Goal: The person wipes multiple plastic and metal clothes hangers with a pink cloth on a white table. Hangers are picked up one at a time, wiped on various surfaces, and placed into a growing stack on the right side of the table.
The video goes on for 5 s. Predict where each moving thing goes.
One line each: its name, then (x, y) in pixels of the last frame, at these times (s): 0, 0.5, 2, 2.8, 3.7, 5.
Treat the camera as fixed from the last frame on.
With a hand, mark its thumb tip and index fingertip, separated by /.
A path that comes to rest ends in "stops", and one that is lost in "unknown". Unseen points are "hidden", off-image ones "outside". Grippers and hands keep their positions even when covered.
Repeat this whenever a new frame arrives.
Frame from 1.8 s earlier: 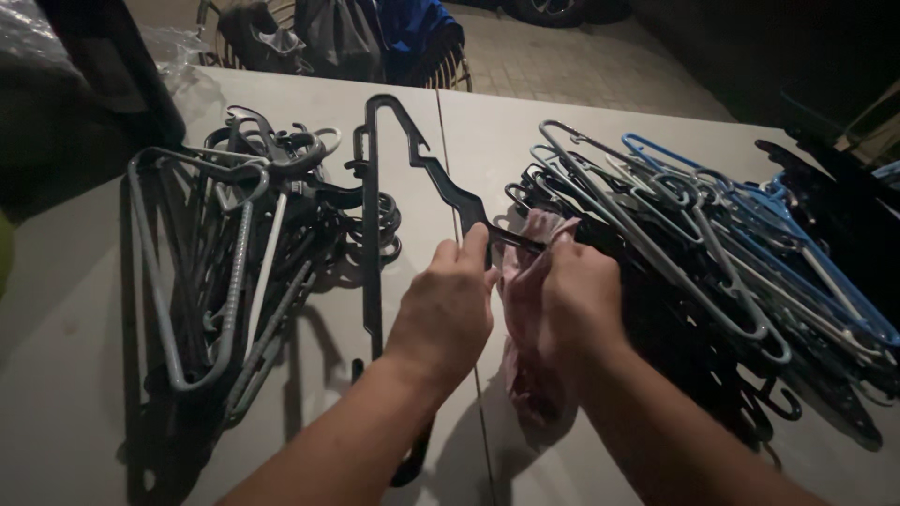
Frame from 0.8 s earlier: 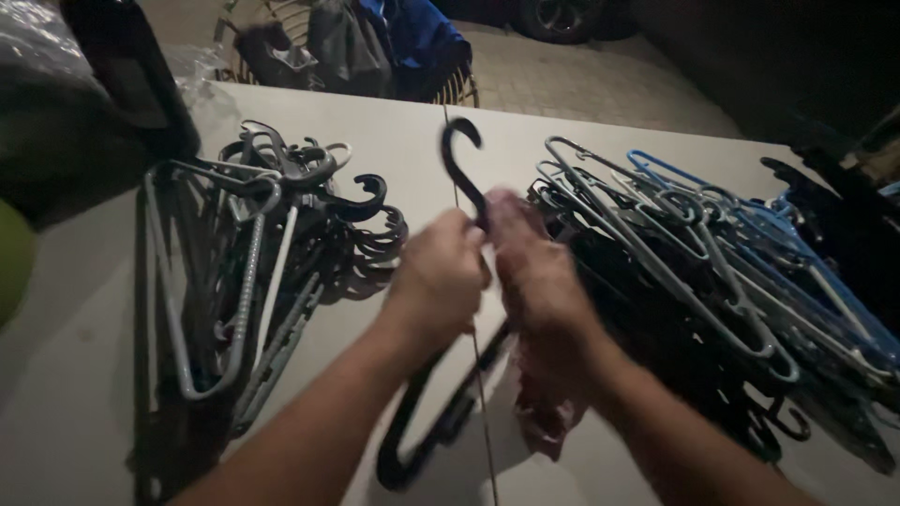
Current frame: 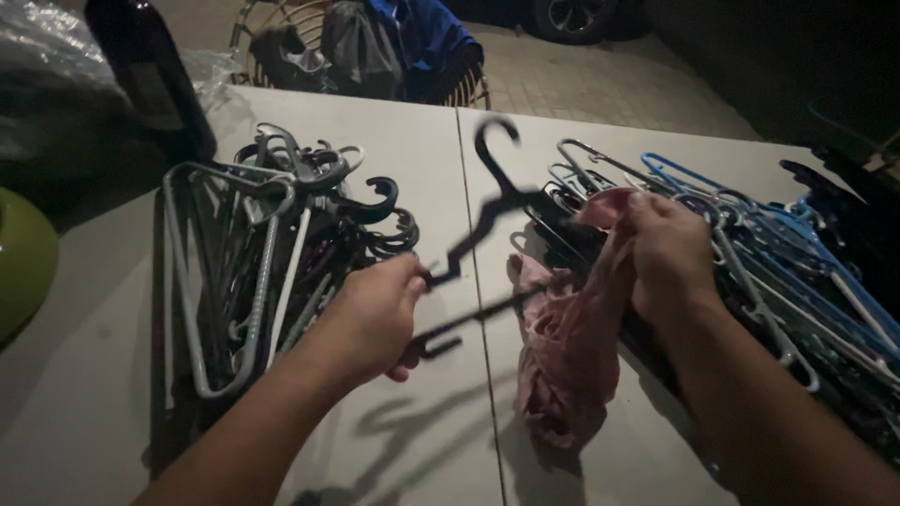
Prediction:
black plastic hanger: (512, 201) (488, 145) (458, 120) (481, 123) (488, 194) (437, 198)
pink cloth: (574, 330) (548, 408) (521, 363) (526, 324) (536, 336) (514, 328)
left hand: (423, 282)/(429, 296) (447, 217)/(454, 252) (480, 237)/(472, 218) (447, 271)/(459, 264) (459, 312)/(442, 268) (374, 342)/(370, 284)
right hand: (635, 188)/(596, 197) (468, 246)/(458, 192) (514, 233)/(515, 227) (547, 216)/(540, 207) (594, 239)/(594, 235) (537, 324)/(560, 291)

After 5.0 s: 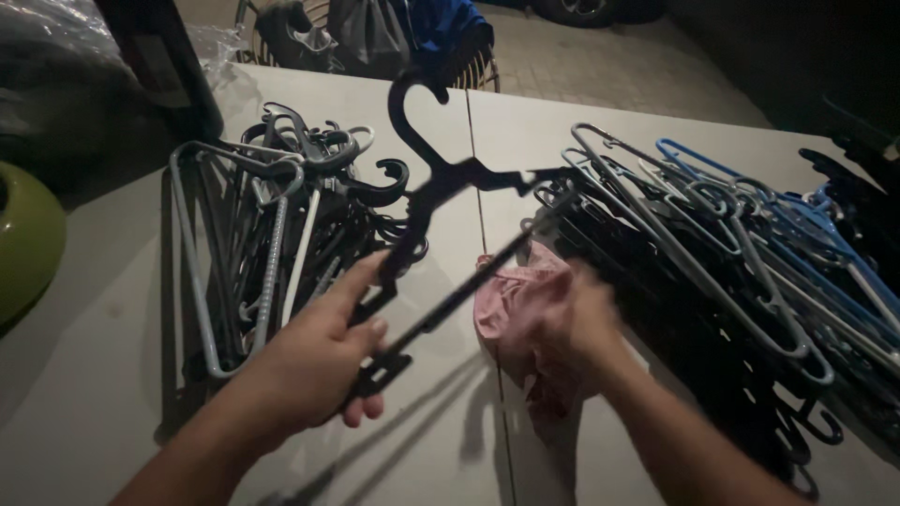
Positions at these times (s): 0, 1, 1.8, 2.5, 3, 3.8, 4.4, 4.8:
black plastic hanger: (451, 177) (434, 209) (515, 117) (572, 146) (676, 141) (593, 155) (611, 169) (628, 183)
pink cloth: (523, 312) (579, 292) (505, 358) (506, 374) (497, 367) (503, 345) (505, 331) (514, 343)
left hand: (385, 323)/(381, 265) (321, 347)/(339, 281) (510, 277)/(473, 212) (516, 291)/(522, 208) (484, 320)/(480, 282) (511, 242)/(524, 228) (528, 222)/(494, 203) (527, 281)/(537, 239)
right hand: (546, 309)/(570, 276) (592, 220)/(567, 202) (497, 312)/(493, 297) (519, 230)/(502, 249) (644, 174)/(610, 194) (621, 219)/(601, 219) (541, 320)/(647, 228) (584, 318)/(686, 211)

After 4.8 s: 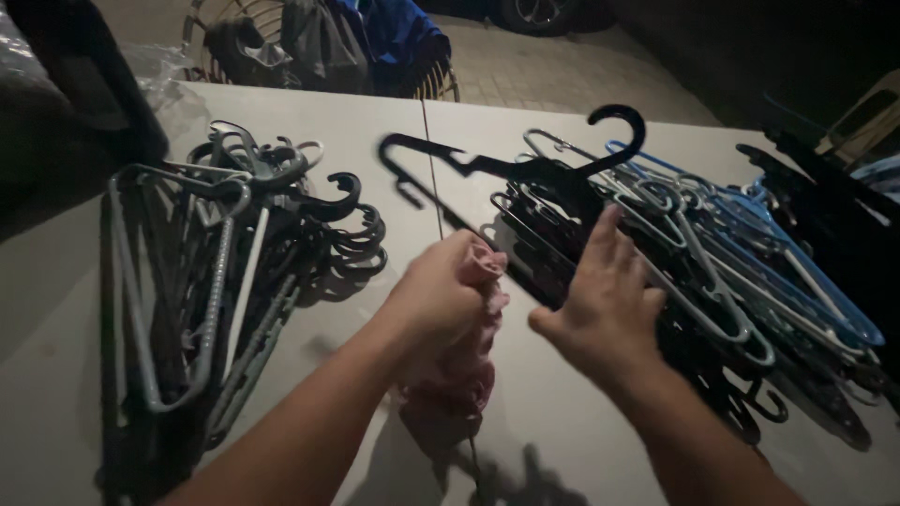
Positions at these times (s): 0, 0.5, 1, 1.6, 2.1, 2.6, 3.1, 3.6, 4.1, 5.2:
black plastic hanger: (562, 183) (537, 217) (534, 218) (535, 212) (539, 218) (535, 205) (519, 222) (526, 218) (497, 139) (516, 152)
pink cloth: (461, 351) (466, 371) (431, 325) (509, 329) (378, 302) (363, 295) (473, 289) (435, 315) (509, 278) (402, 293)
left hand: (470, 288)/(477, 245) (497, 316)/(535, 276) (440, 273)/(445, 214) (526, 319)/(564, 297) (338, 197)/(355, 173) (310, 223)/(328, 176) (471, 297)/(469, 276) (438, 262)/(471, 237) (528, 222)/(523, 220) (371, 222)/(399, 184)
right hand: (532, 319)/(618, 206) (551, 319)/(567, 232) (569, 324)/(570, 237) (541, 320)/(558, 229) (577, 337)/(576, 239) (586, 335)/(575, 230) (550, 337)/(546, 238) (554, 335)/(556, 242) (506, 296)/(561, 177) (596, 303)/(590, 259)

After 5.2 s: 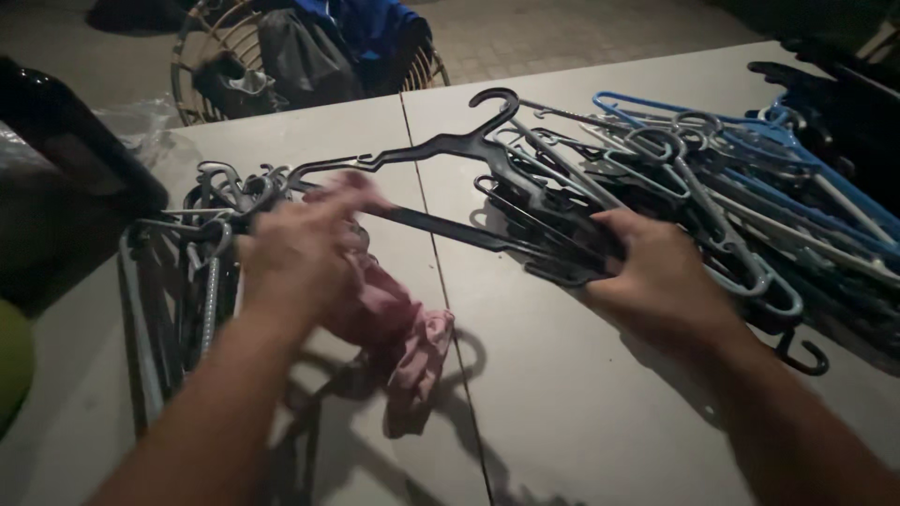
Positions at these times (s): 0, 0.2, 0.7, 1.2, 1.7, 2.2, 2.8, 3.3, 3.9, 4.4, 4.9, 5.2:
black plastic hanger: (474, 146) (479, 160) (389, 130) (439, 127) (396, 200) (379, 170) (454, 246) (464, 212) (480, 268) (483, 294) (494, 313) (503, 323)
pink cloth: (387, 309) (352, 310) (336, 309) (472, 309) (461, 264) (419, 273) (428, 289) (370, 306) (353, 326) (403, 299) (388, 331) (373, 320)
left hand: (343, 244)/(366, 200) (281, 212)/(303, 185) (251, 238)/(242, 204) (471, 316)/(488, 254) (434, 285)/(457, 243) (412, 236)/(418, 206) (428, 261)/(419, 256) (342, 225)/(333, 206) (343, 229)/(360, 238) (404, 308)/(445, 262) (348, 258)/(358, 197) (337, 242)/(354, 189)
right hand: (584, 293)/(576, 244) (616, 297)/(611, 245) (557, 242)/(566, 198) (530, 194)/(510, 193) (542, 222)/(521, 226) (533, 236)/(517, 257) (516, 312)/(524, 181) (565, 315)/(550, 179) (531, 305)/(534, 172) (541, 319)/(499, 214) (541, 346)/(504, 239) (528, 358)/(506, 243)

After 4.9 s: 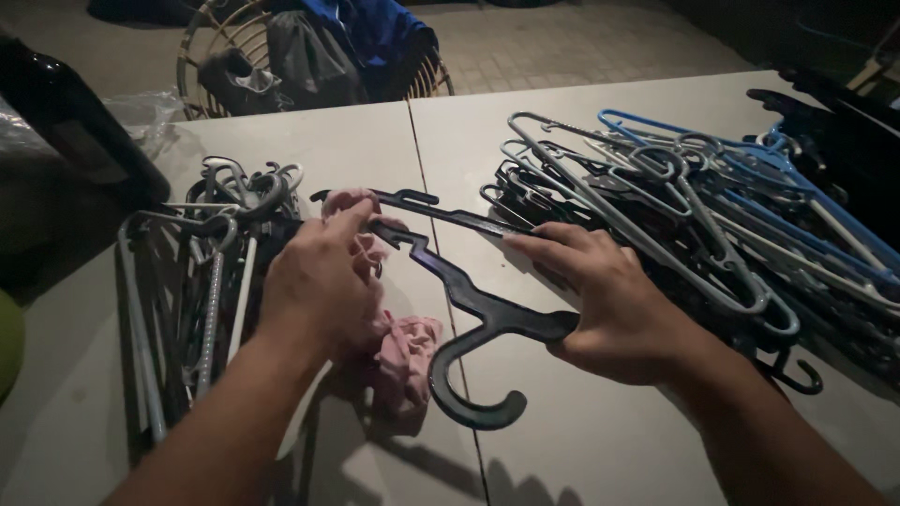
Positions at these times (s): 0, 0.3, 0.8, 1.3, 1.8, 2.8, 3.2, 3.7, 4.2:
black plastic hanger: (498, 315) (506, 325) (502, 317) (513, 301) (505, 238) (503, 253) (515, 238) (499, 245) (512, 285)
pink cloth: (391, 330) (377, 318) (397, 327) (445, 307) (419, 308) (437, 286) (419, 319) (438, 316) (426, 317)
left hand: (355, 256)/(366, 196) (344, 240)/(363, 188) (374, 281)/(419, 226) (417, 362)/(482, 322) (413, 282)/(431, 254) (431, 316)/(457, 265) (413, 326)/(434, 273) (441, 338)/(463, 299) (450, 269)/(461, 248)
right hand: (543, 349)/(509, 243) (531, 360)/(512, 247) (531, 350)/(513, 232) (538, 319)/(509, 239) (538, 289)/(536, 256) (540, 298)/(522, 260) (560, 290)/(542, 244) (543, 298)/(534, 250) (515, 315)/(493, 288)

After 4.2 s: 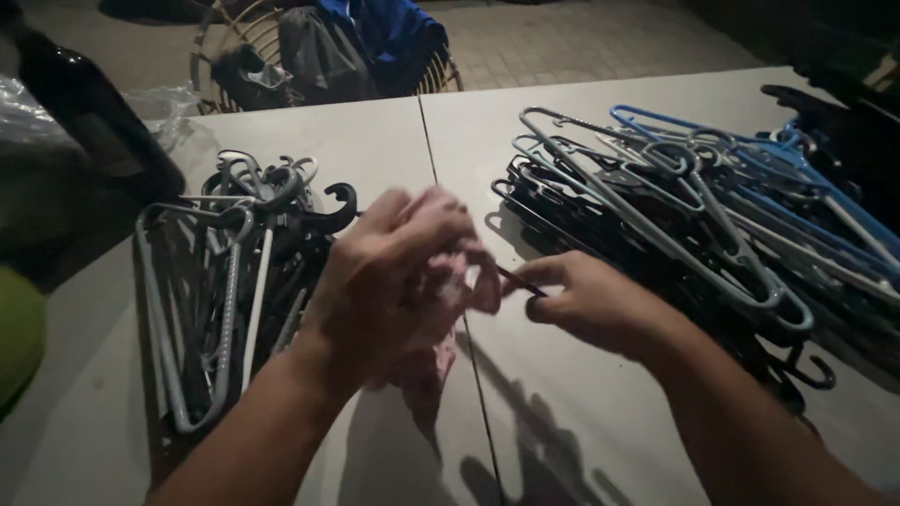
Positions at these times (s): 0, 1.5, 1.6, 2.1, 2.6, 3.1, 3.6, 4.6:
black plastic hanger: (517, 281) (540, 190) (532, 191) (523, 235) (512, 214) (509, 228) (544, 199) (499, 137)
pink cloth: (433, 309) (445, 308) (444, 303) (451, 327) (423, 321) (411, 314) (392, 312) (477, 297)
left hand: (458, 262)/(469, 241) (439, 244)/(453, 217) (443, 241)/(450, 217) (478, 211)/(493, 204) (413, 255)/(426, 233) (375, 219)/(394, 214) (355, 232)/(351, 177) (501, 252)/(526, 237)
right hand: (520, 310)/(498, 284) (586, 232)/(574, 248) (550, 267)/(573, 235) (543, 343)/(553, 232) (568, 348)/(574, 227) (566, 354)/(570, 238) (582, 322)/(611, 230) (493, 272)/(516, 194)

